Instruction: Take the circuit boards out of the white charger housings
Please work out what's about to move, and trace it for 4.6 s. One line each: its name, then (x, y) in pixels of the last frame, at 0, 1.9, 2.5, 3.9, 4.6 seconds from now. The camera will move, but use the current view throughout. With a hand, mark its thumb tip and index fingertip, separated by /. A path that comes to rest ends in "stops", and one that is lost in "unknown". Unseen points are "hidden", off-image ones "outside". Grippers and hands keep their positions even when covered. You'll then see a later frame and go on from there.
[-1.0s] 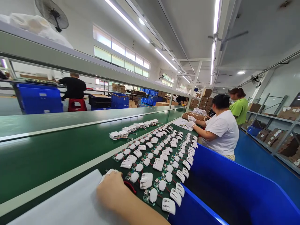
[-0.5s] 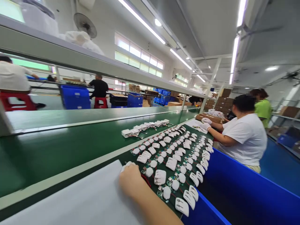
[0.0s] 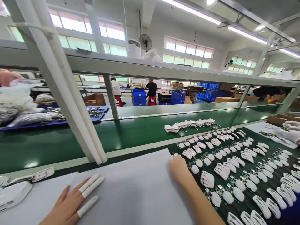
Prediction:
first pair of white charger housings: (170, 128) (152, 132) (91, 171) hidden (88, 174)
second pair of white charger housings: (180, 126) (180, 126) (180, 126) (140, 142) (130, 172)
left hand: (91, 197)/(100, 180) (147, 134)/(146, 135) (93, 174)/(88, 175) (134, 145)/(134, 145) (120, 178)/(126, 178)
right hand: (171, 165)/(173, 163) (141, 179)/(141, 170) (145, 171)/(140, 164) (146, 166)/(144, 165) (149, 159)/(148, 160)

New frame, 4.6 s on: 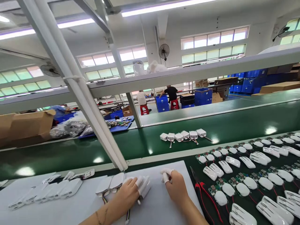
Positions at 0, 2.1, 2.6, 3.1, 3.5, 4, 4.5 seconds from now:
second pair of white charger housings: (143, 186) hidden hidden (131, 181) stops
white charger housing with wires: (164, 136) hidden hidden (52, 217) (60, 214) (56, 214) (61, 217)
third pair of white charger housings: (182, 136) hidden hidden hidden (159, 176) stops
left hand: (135, 190)/(141, 190) (87, 205)/(87, 199) (81, 219)/(82, 201) outside/(77, 204) outside/(78, 205) outside/(78, 203) (74, 223)/(80, 203)

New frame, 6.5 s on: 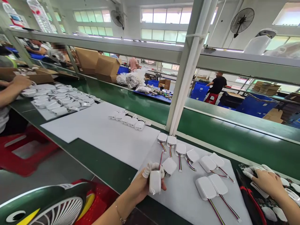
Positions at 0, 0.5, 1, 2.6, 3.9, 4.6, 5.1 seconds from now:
white charger housing with wires: (155, 181) (179, 192) (183, 197) outside hidden hidden outside
left hand: (155, 164)/(161, 174) (182, 190)/(188, 188) (190, 185)/(182, 197) outside unknown

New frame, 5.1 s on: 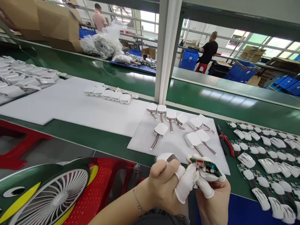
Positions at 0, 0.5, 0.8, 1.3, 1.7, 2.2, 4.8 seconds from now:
white charger housing with wires: (167, 161) (166, 159) (166, 159) (161, 161) (164, 171) (166, 171) (161, 179)
green circuit board with white cover: (205, 168) (198, 163) (181, 148) (188, 156) (182, 182) (179, 176) (167, 173)
left hand: (188, 179)/(195, 169) (189, 170)/(178, 154) (181, 163)/(167, 145) (155, 150)/(165, 151) (161, 150)/(165, 157) (164, 151)/(168, 157) unknown
right hand: (193, 170)/(197, 164) (184, 163)/(192, 145) (179, 150)/(185, 125) (189, 165)/(185, 147) (185, 193)/(180, 175) (184, 185)/(178, 167) (171, 187)/(177, 158)

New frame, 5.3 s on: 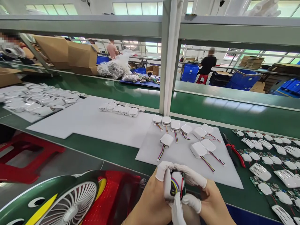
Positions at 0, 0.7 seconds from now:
green circuit board with white cover: (179, 184) (187, 197)
left hand: (172, 194)/(177, 176) (169, 188)/(172, 169)
right hand: (183, 194)/(179, 166) (201, 217)/(198, 186)

